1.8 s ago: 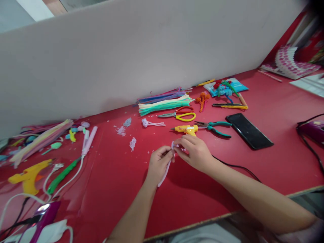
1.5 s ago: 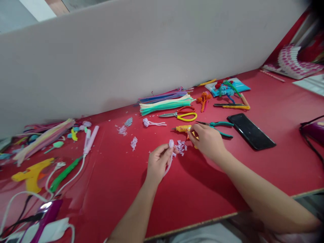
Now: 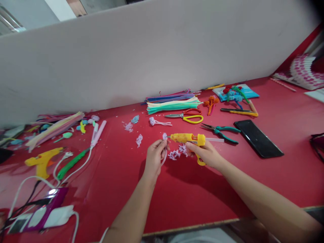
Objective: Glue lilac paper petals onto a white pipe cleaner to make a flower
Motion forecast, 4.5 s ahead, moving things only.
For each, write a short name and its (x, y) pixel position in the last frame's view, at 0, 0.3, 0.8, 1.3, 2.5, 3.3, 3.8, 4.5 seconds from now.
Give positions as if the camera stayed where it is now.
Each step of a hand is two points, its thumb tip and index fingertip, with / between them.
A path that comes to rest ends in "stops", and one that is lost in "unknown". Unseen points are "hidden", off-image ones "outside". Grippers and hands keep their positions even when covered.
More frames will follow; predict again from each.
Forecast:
yellow hot glue gun: (190, 140) (190, 140) (190, 140) (190, 140) (190, 141) (192, 132) (194, 131) (194, 131)
pipe cleaner with lilac flower head: (165, 140) (166, 140) (165, 140) (165, 140) (165, 139) (166, 140) (165, 140) (171, 143)
left hand: (167, 141)/(169, 144) (167, 141)/(170, 144) (167, 141)/(169, 145) (167, 141)/(169, 144) (167, 141)/(169, 143) (167, 141)/(170, 143) (168, 141)/(170, 144) (173, 144)/(175, 148)
right hand: (186, 143)/(189, 153) (186, 143)/(190, 152) (186, 145)/(187, 154) (186, 145)/(186, 152) (185, 146)/(184, 151) (193, 137)/(199, 141) (173, 160)/(173, 159) (185, 143)/(179, 144)

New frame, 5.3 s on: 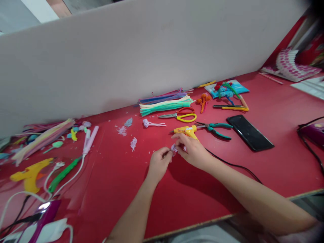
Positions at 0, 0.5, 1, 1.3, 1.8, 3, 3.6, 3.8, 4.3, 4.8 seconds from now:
yellow hot glue gun: (187, 131) (187, 131) (187, 131) (187, 131) (187, 131) (186, 131) (185, 125) (188, 129) (182, 138) (182, 138)
pipe cleaner with lilac flower head: (173, 149) (172, 149) (171, 148) (171, 148) (171, 148) (170, 147) (162, 142) (159, 142) stops
left hand: (173, 152)/(172, 160) (173, 151)/(172, 160) (172, 151)/(172, 159) (173, 151)/(172, 158) (173, 150)/(173, 158) (171, 149)/(175, 153) (163, 144)/(168, 149) (160, 142)/(164, 147) stops
right hand: (180, 148)/(172, 140) (178, 146)/(174, 142) (176, 149)/(174, 148) (176, 149)/(174, 149) (176, 148)/(174, 149) (188, 135)/(192, 135) (188, 132)/(189, 130) (185, 137)/(183, 137) (179, 142)/(184, 152) (180, 142)/(184, 150)

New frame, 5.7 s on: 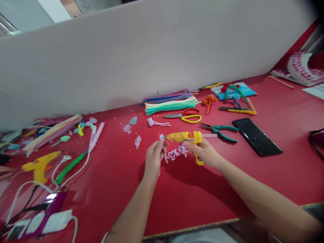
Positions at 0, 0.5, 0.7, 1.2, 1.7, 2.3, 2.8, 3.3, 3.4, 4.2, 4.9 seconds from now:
yellow hot glue gun: (188, 138) (191, 130) (192, 127) (194, 129) stops
pipe cleaner with lilac flower head: (161, 140) (158, 138) (158, 138) (160, 139) (166, 141) (175, 146) stops
left hand: (163, 141)/(167, 146) (160, 140)/(164, 142) (160, 140)/(165, 142) (164, 141)/(166, 143) (168, 143)/(171, 145) (177, 148)/(178, 153) (177, 149)/(178, 155) (177, 148)/(177, 154) (177, 148)/(178, 154) (177, 148)/(177, 155) (177, 150)/(179, 151)
right hand: (184, 143)/(185, 149) (196, 140)/(192, 137) (195, 135)/(198, 137) (184, 146)/(183, 146) (179, 150)/(177, 152) (181, 144)/(178, 146) (181, 144)/(179, 146) (180, 148)/(179, 146) stops

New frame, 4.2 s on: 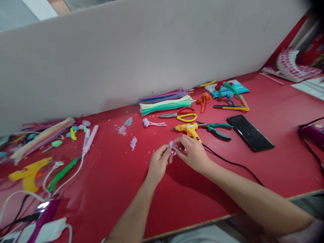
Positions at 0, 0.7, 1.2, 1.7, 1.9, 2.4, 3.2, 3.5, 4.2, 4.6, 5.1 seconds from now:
yellow hot glue gun: (189, 128) (189, 128) (189, 128) (188, 129) (188, 129) (189, 129) (182, 141) (182, 141) (182, 141) (182, 141) (180, 143)
pipe cleaner with lilac flower head: (171, 146) (171, 146) (171, 147) (163, 145) (162, 143) (158, 142) stops
left hand: (172, 148)/(173, 155) (172, 150)/(175, 151) (173, 152)/(175, 151) (162, 146)/(169, 149) (162, 144)/(169, 148) (162, 143)/(166, 143) (160, 143)/(163, 144) stops
right hand: (175, 148)/(175, 146) (176, 150)/(174, 148) (176, 151)/(174, 150) (190, 134)/(196, 134) (191, 134)/(195, 135) (189, 141)/(185, 139) (178, 146)/(178, 150) (177, 146)/(178, 150) (178, 146)/(177, 150) (178, 146)/(178, 150) (176, 149)/(180, 152)

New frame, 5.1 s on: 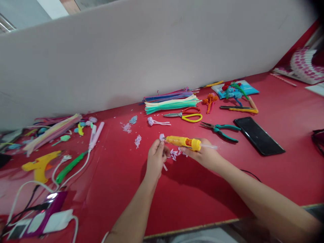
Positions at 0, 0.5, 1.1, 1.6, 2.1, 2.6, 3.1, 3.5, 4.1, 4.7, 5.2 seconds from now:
yellow hot glue gun: (185, 142) (189, 129) (195, 128) stops
pipe cleaner with lilac flower head: (162, 140) (159, 139) (161, 139) (169, 143) (176, 147) (176, 146) (176, 146) (176, 145) (176, 144) (171, 142) (169, 143)
left hand: (165, 141)/(167, 145) (163, 141)/(165, 142) (165, 141)/(168, 139) (172, 146)/(174, 147) (175, 150)/(174, 158) (175, 149)/(177, 154) (175, 149)/(176, 155) (176, 149)/(177, 155) (176, 148)/(177, 153) (173, 145)/(177, 146) (170, 144)/(171, 147)
right hand: (181, 149)/(185, 152) (193, 138)/(194, 136) (175, 159)/(175, 159) (183, 146)/(180, 146) (183, 148)/(178, 140) (180, 147)/(181, 144) (180, 148)/(180, 145) (180, 148)/(180, 146) (180, 147)/(180, 145) (197, 133)/(200, 135) (191, 137)/(189, 137)

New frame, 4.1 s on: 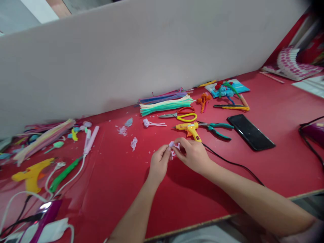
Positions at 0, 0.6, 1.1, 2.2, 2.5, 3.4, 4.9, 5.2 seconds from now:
yellow hot glue gun: (189, 128) (189, 128) (189, 127) (182, 145) (181, 147) (181, 146) (191, 135) (187, 138)
pipe cleaner with lilac flower head: (171, 145) (166, 143) (164, 144) (174, 150) (173, 150) (173, 149) (169, 146) (160, 142)
left hand: (171, 148)/(173, 154) (168, 146)/(172, 147) (165, 146)/(166, 148) (174, 150)/(175, 157) (174, 153)/(175, 155) (176, 152)/(176, 157) (170, 146)/(171, 150) (163, 144)/(163, 145)
right hand: (175, 148)/(176, 145) (192, 132)/(196, 135) (186, 137)/(184, 137) (175, 153)/(180, 151) (175, 155)/(179, 152) (176, 154)/(181, 153) (180, 144)/(183, 141) (179, 148)/(181, 144)

